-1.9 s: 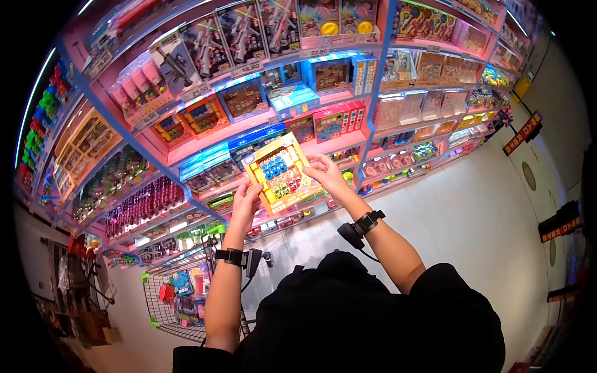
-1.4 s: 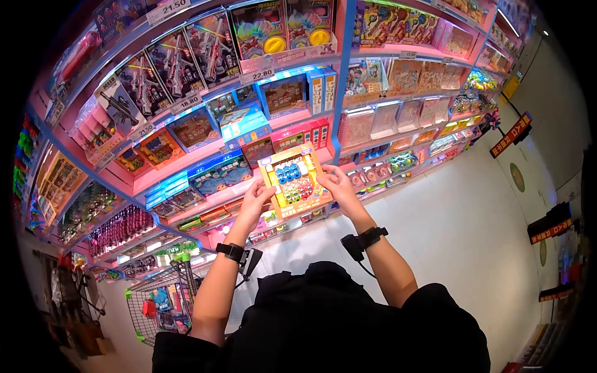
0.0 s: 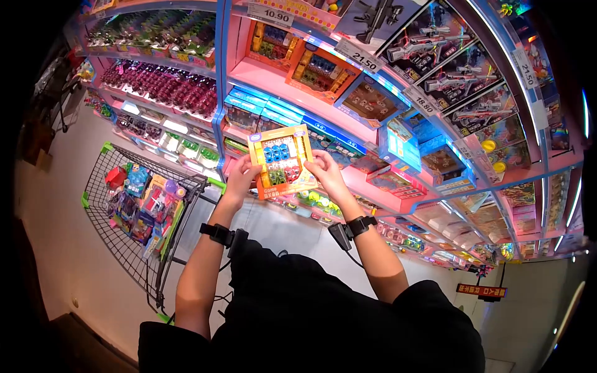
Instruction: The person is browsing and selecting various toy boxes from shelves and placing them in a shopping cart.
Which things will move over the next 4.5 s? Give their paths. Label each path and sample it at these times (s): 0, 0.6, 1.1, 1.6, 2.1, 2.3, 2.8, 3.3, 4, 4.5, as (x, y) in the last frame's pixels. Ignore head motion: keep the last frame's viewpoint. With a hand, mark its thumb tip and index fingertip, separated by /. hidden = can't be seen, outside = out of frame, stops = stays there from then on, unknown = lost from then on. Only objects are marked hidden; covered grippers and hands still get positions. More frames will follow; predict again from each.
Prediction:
orange toy car puzzle box: (283, 161) (280, 147) (326, 167) (340, 180) (337, 178) (337, 179) (339, 180) (341, 173) (286, 126) (274, 54)
blue box with brown number puzzle: (401, 149) (401, 149) (401, 149) (398, 148) (409, 128) stops
left hand: (260, 167)/(258, 156) (259, 148)/(258, 134) (304, 159)/(306, 149) (324, 168)/(325, 157) (320, 168)/(321, 158) (321, 168)/(321, 158) (324, 170)/(325, 161) (323, 163)/(324, 151) (256, 129)/(255, 107) (206, 142)/(213, 127)
right hand: (306, 163)/(309, 154) (308, 137)/(312, 128) (381, 174)/(387, 172) (396, 173)/(412, 156) (423, 136)/(430, 134) (426, 133)/(431, 137) (425, 144)/(438, 130) (387, 162)/(396, 153) (316, 120)/(317, 115) (288, 76)/(303, 62)

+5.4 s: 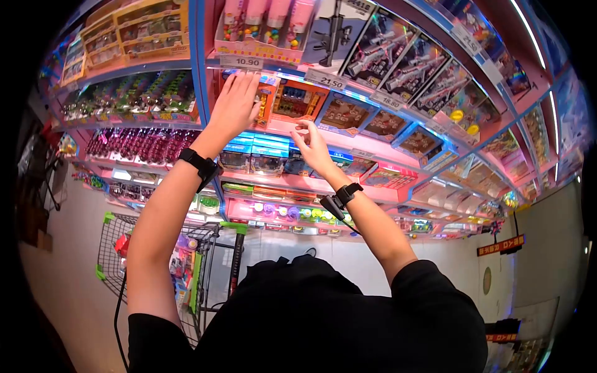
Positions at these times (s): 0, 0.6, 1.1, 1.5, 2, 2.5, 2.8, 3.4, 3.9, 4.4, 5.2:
orange toy car puzzle box: (258, 101) (268, 101) (245, 98) (248, 101) (246, 96) stops
left hand: (255, 101)/(258, 74) (266, 102)/(260, 77) (252, 86)/(254, 73) (248, 94)/(257, 70) (240, 85)/(251, 71) (250, 116)/(241, 99) (253, 116)/(241, 102) (267, 116)/(257, 103) (322, 148)/(327, 134) (368, 149)/(371, 138) (374, 146)/(374, 137)
right hand: (292, 135)/(297, 123) (319, 151)/(322, 143) (322, 161)/(325, 153) (330, 166)/(332, 160) (329, 168)/(332, 162) (324, 171)/(326, 165) (317, 172)/(319, 165) (328, 178)/(329, 173) (345, 172)/(346, 169) (390, 189)/(390, 186) (403, 175)/(402, 171)

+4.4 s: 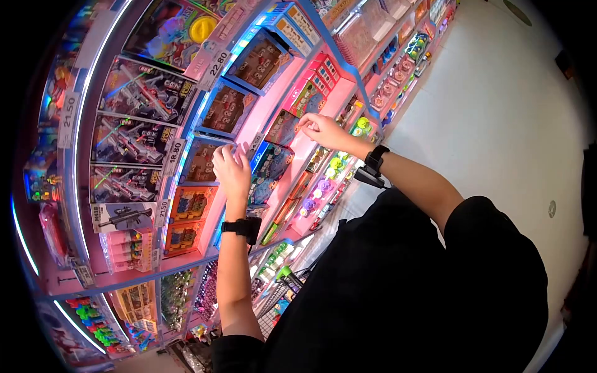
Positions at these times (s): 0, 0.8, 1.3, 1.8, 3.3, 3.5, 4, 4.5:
left hand: (241, 152)/(229, 145) (249, 127)/(240, 122) (259, 136)/(252, 124) (262, 134)/(250, 123) (255, 127)/(245, 114) (252, 121)/(241, 111) (250, 127)/(238, 118) (204, 166)/(185, 158)
right hand: (302, 131)/(301, 126) (291, 105)/(287, 101) (257, 103)/(253, 89) (262, 111)/(256, 96) (274, 123)/(270, 109) (280, 121)/(278, 109) (284, 118)/(277, 107) (225, 131)/(206, 120)

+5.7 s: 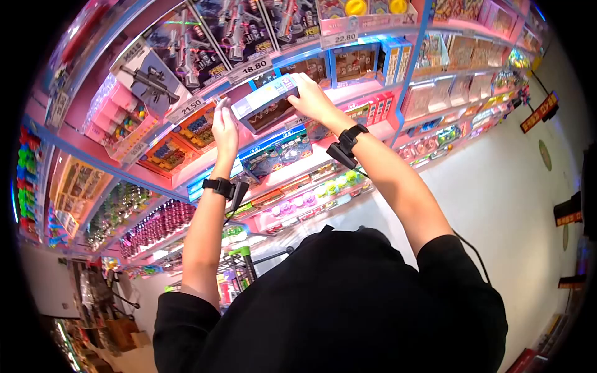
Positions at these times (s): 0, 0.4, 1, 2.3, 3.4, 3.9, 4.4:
blue box with brown number puzzle: (268, 104) (292, 97) (292, 93) (287, 91) (253, 101) (256, 95) (256, 95)
left hand: (225, 109)/(226, 100) (259, 82)/(252, 76) (236, 92)/(228, 93) (254, 112)/(254, 101) (239, 126)/(234, 116) (264, 122)/(263, 110) (295, 110)/(297, 96)
right hand: (290, 96)/(291, 78) (314, 89)/(313, 72) (316, 87)/(315, 72) (306, 80)/(310, 73) (269, 95)/(281, 77) (313, 103)/(315, 96) (317, 103)/(315, 99)

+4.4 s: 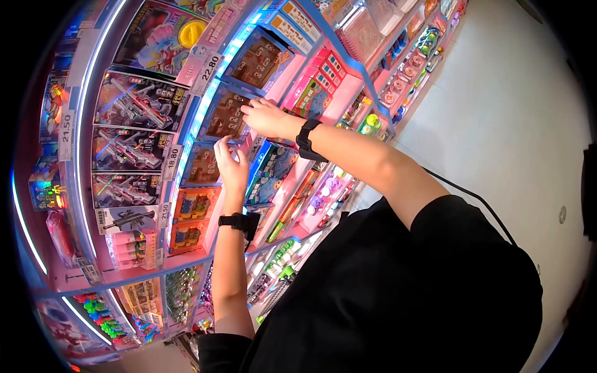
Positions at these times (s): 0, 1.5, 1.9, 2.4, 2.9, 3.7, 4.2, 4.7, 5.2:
blue box with brown number puzzle: (227, 114) (251, 111) (308, 101) (305, 98) (297, 105) (262, 103) (227, 122) (228, 119) (225, 114)
left hand: (237, 150)/(229, 138) (230, 149)/(214, 135) (243, 98)/(229, 90) (243, 111)/(234, 99) (240, 114)/(232, 95) (243, 116)/(227, 108) (233, 168)/(227, 159) (256, 131)/(246, 123) (259, 123)/(244, 116)
right hand: (255, 124)/(252, 121) (284, 96)/(275, 78) (336, 89)/(329, 69) (334, 88)/(325, 63) (327, 92)/(314, 68) (280, 85)/(270, 67) (236, 97)/(237, 83) (255, 103)/(256, 95) (255, 102)/(254, 95)

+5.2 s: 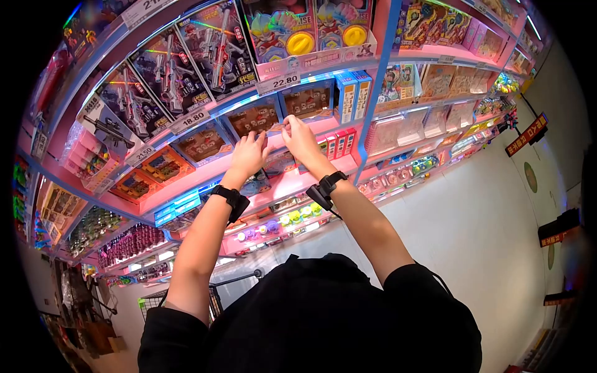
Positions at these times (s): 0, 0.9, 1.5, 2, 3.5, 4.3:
left hand: (271, 146)/(263, 131) (240, 146)/(227, 139) (195, 149)/(180, 150) (197, 143)/(183, 146) (192, 172)/(180, 165) (277, 141)/(270, 134)
right hand: (283, 130)/(286, 124) (269, 141)/(263, 131) (257, 152)/(250, 145) (250, 160)/(244, 156) (237, 157)/(227, 147) (315, 122)/(322, 104)

